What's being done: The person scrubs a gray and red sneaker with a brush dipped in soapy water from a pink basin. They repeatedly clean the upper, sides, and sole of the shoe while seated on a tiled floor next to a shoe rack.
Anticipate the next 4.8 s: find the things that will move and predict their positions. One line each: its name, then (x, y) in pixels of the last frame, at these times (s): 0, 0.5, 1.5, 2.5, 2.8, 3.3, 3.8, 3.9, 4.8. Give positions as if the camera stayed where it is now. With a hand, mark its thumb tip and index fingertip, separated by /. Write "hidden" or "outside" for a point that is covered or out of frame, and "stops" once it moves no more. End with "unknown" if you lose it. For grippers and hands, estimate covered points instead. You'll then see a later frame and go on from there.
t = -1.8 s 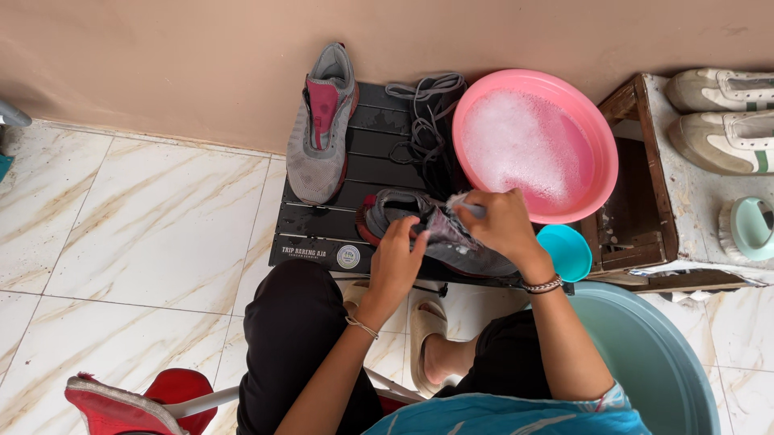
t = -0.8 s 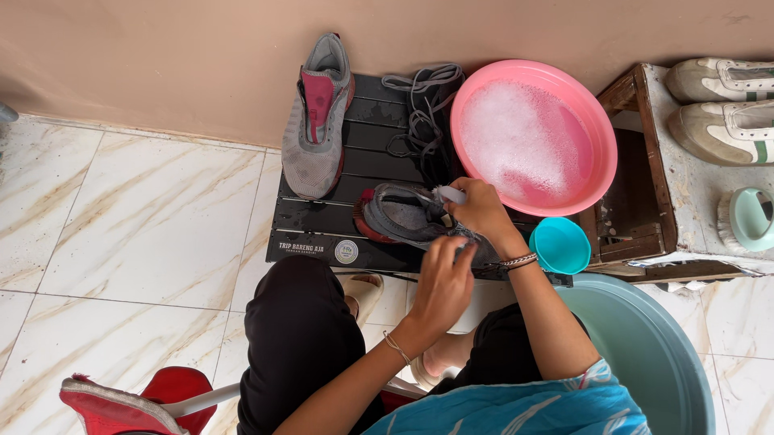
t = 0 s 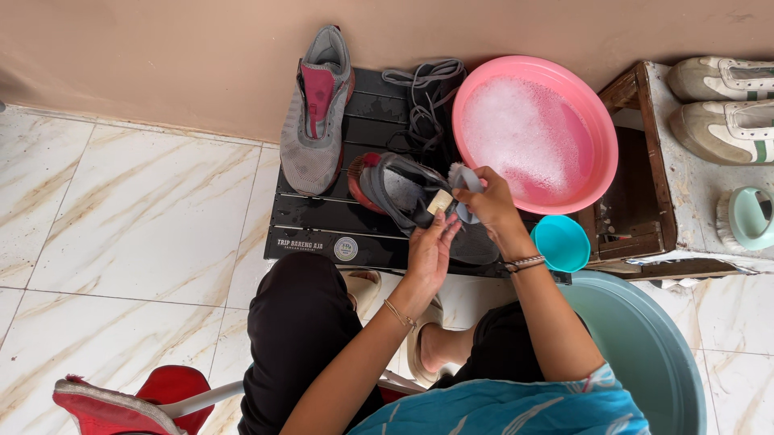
pale blue scrub brush: (466, 188) (524, 153) (424, 201) (472, 173) (446, 189) (417, 199) (417, 177) (404, 183) (431, 179)
left hand: (442, 214)/(443, 210) (433, 208)/(436, 201) (433, 215)/(433, 203) (435, 214)/(438, 203) (434, 215)/(436, 206) (429, 212)/(431, 201) (440, 227)/(449, 216) (434, 215)/(439, 217) (422, 208)/(431, 213)
right hand: (453, 192)/(464, 181) (514, 151)/(523, 142) (415, 204)/(419, 203) (465, 161)/(471, 166) (439, 190)/(440, 191) (406, 204)/(414, 204) (407, 180)/(417, 182) (395, 184)/(408, 183) (421, 173)/(433, 179)

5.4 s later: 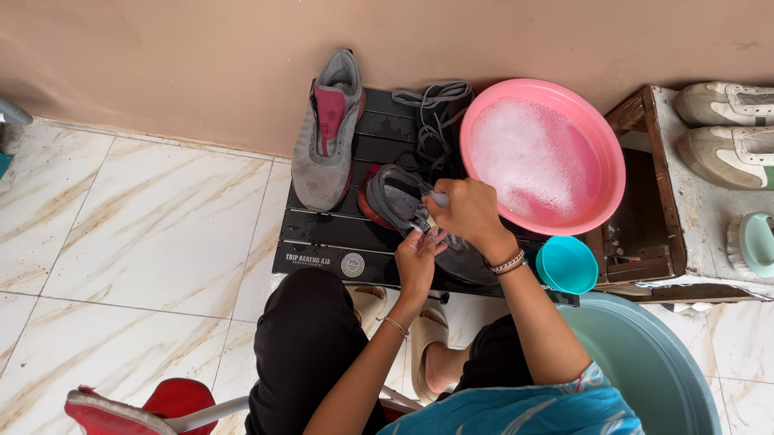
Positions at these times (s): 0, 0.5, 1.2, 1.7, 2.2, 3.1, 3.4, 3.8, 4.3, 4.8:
pale blue scrub brush: (437, 202) (444, 211) (464, 193) (523, 177) (414, 226) (443, 207) (439, 210) (449, 208) (430, 221) (466, 218)
left hand: (436, 235)/(435, 222) (433, 229)/(438, 223) (432, 223)/(440, 221) (417, 211)/(414, 213) (398, 228)/(406, 232) (417, 243)/(424, 244) (417, 241)/(423, 243) (418, 241)/(426, 252) (420, 240)/(427, 255) (437, 238)/(428, 231)
right hand: (429, 202)/(441, 206) (438, 206)/(443, 213) (455, 188)/(465, 192) (511, 176)/(523, 176) (401, 221)/(413, 224) (434, 203)/(443, 206) (431, 207)/(438, 213) (443, 208)/(452, 213) (423, 219)/(426, 222) (460, 217)/(464, 229)

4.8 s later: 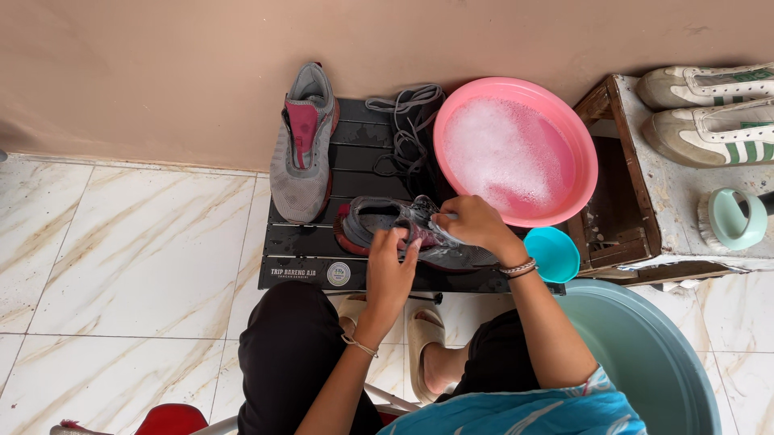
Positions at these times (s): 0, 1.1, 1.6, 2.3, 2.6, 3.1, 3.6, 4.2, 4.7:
pale blue scrub brush: (443, 219) (431, 243) (424, 245) (422, 252) (417, 249) (515, 196) (460, 185) (375, 203) (384, 200)
left hand: (414, 240)/(406, 234) (412, 261)/(396, 247) (411, 260)/(395, 244) (408, 260)/(396, 244) (407, 260)/(396, 247) (393, 237)/(371, 242) (360, 215)/(340, 207) (345, 211)/(347, 208) (340, 212)/(351, 213)
right hand: (436, 218)/(441, 229) (423, 246)/(432, 251) (417, 248)/(427, 252) (412, 264)/(415, 267) (404, 258)/(410, 257) (501, 189)/(507, 191) (458, 174)/(463, 181) (366, 216)/(370, 217) (372, 216)/(380, 217)

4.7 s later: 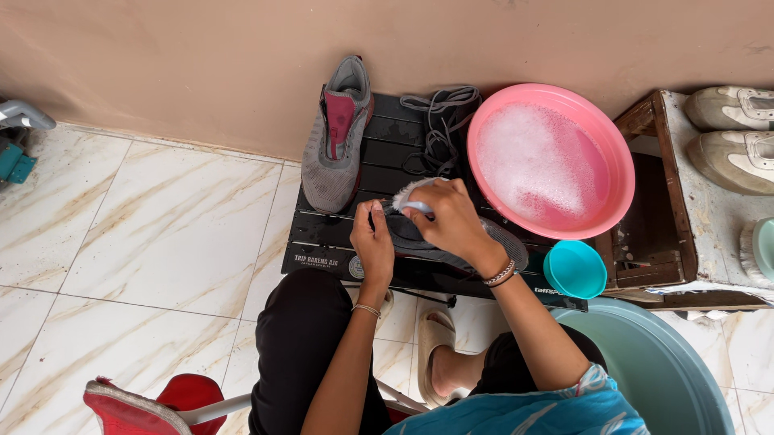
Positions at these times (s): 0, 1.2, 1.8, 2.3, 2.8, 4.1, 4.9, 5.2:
gray and red sneaker: (444, 237) (438, 283) stops
pale blue scrub brush: (418, 197) (437, 205) (428, 209) (443, 202) (438, 204) (431, 206) (443, 216) (440, 203)
left hand: (371, 205)/(382, 207) (398, 201)/(407, 202) (400, 195)/(411, 192) (401, 196)/(410, 189) (391, 195)/(412, 189) (399, 207)/(413, 192) (405, 204)/(416, 190) (406, 202)/(416, 189)
right hand: (405, 212)/(413, 214) (416, 217)/(427, 216) (401, 226)/(411, 226) (422, 210)/(430, 212) (416, 214)/(425, 213) (409, 210)/(420, 216) (436, 218)/(446, 220) (417, 217)/(427, 216)

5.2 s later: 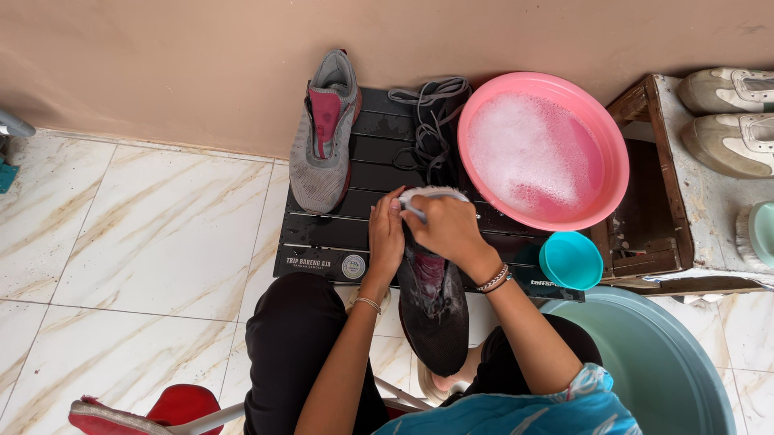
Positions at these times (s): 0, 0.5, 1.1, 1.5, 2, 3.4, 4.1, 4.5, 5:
gray and red sneaker: (431, 280) (431, 280) (429, 282) (429, 282) (429, 276) (421, 256) (421, 254) (420, 256) (425, 253)
pale blue scrub brush: (429, 201) (431, 217) (536, 166) (436, 194) (435, 199) (427, 192) (427, 186) (421, 196) (472, 161)
left hand: (395, 200)/(405, 186) (396, 201)/(404, 185) (383, 215)/(389, 195) (418, 241)/(383, 213) (452, 285)/(401, 237) (400, 208)/(405, 202) (397, 209)/(405, 202) (397, 207)/(405, 200) (440, 213)/(421, 200)
right hand: (407, 215)/(417, 214) (422, 221)/(432, 227) (505, 173)/(516, 172) (416, 221)/(428, 226) (417, 212)/(429, 216) (415, 199)/(429, 207) (418, 185)/(425, 192) (409, 199)/(418, 201) (474, 172)/(463, 163)

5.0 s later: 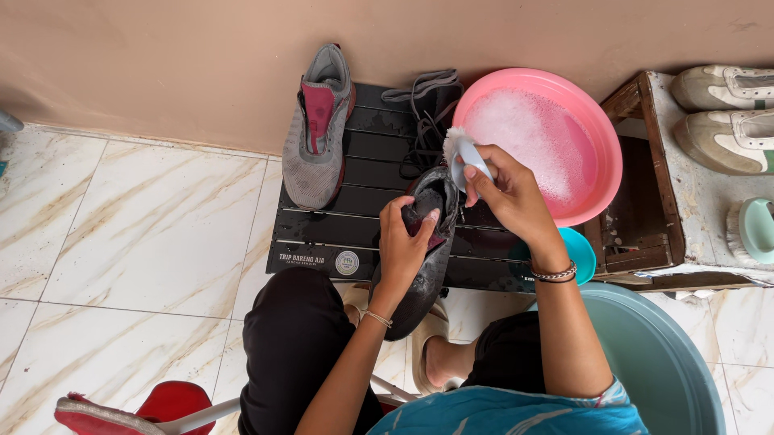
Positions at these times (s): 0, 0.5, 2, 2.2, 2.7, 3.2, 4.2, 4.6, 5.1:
pale blue scrub brush: (464, 158) (447, 209) (415, 187) (425, 176) (391, 196) (421, 172) (417, 178) (391, 207) (424, 178)
left hand: (433, 211)/(414, 197) (398, 218)/(387, 208) (389, 208)/(393, 200) (388, 208)/(392, 201) (386, 209)/(388, 200) (393, 207)/(395, 199) (390, 204)/(389, 198) (387, 213)/(388, 204) (386, 205)/(386, 200)
right hand: (466, 169)/(455, 160) (444, 193)/(438, 192) (403, 189)/(414, 187) (414, 174)/(424, 173) (384, 190)/(389, 195) (410, 169)/(424, 170) (405, 180)/(417, 178) (384, 207)/(394, 208) (413, 180)/(424, 178)

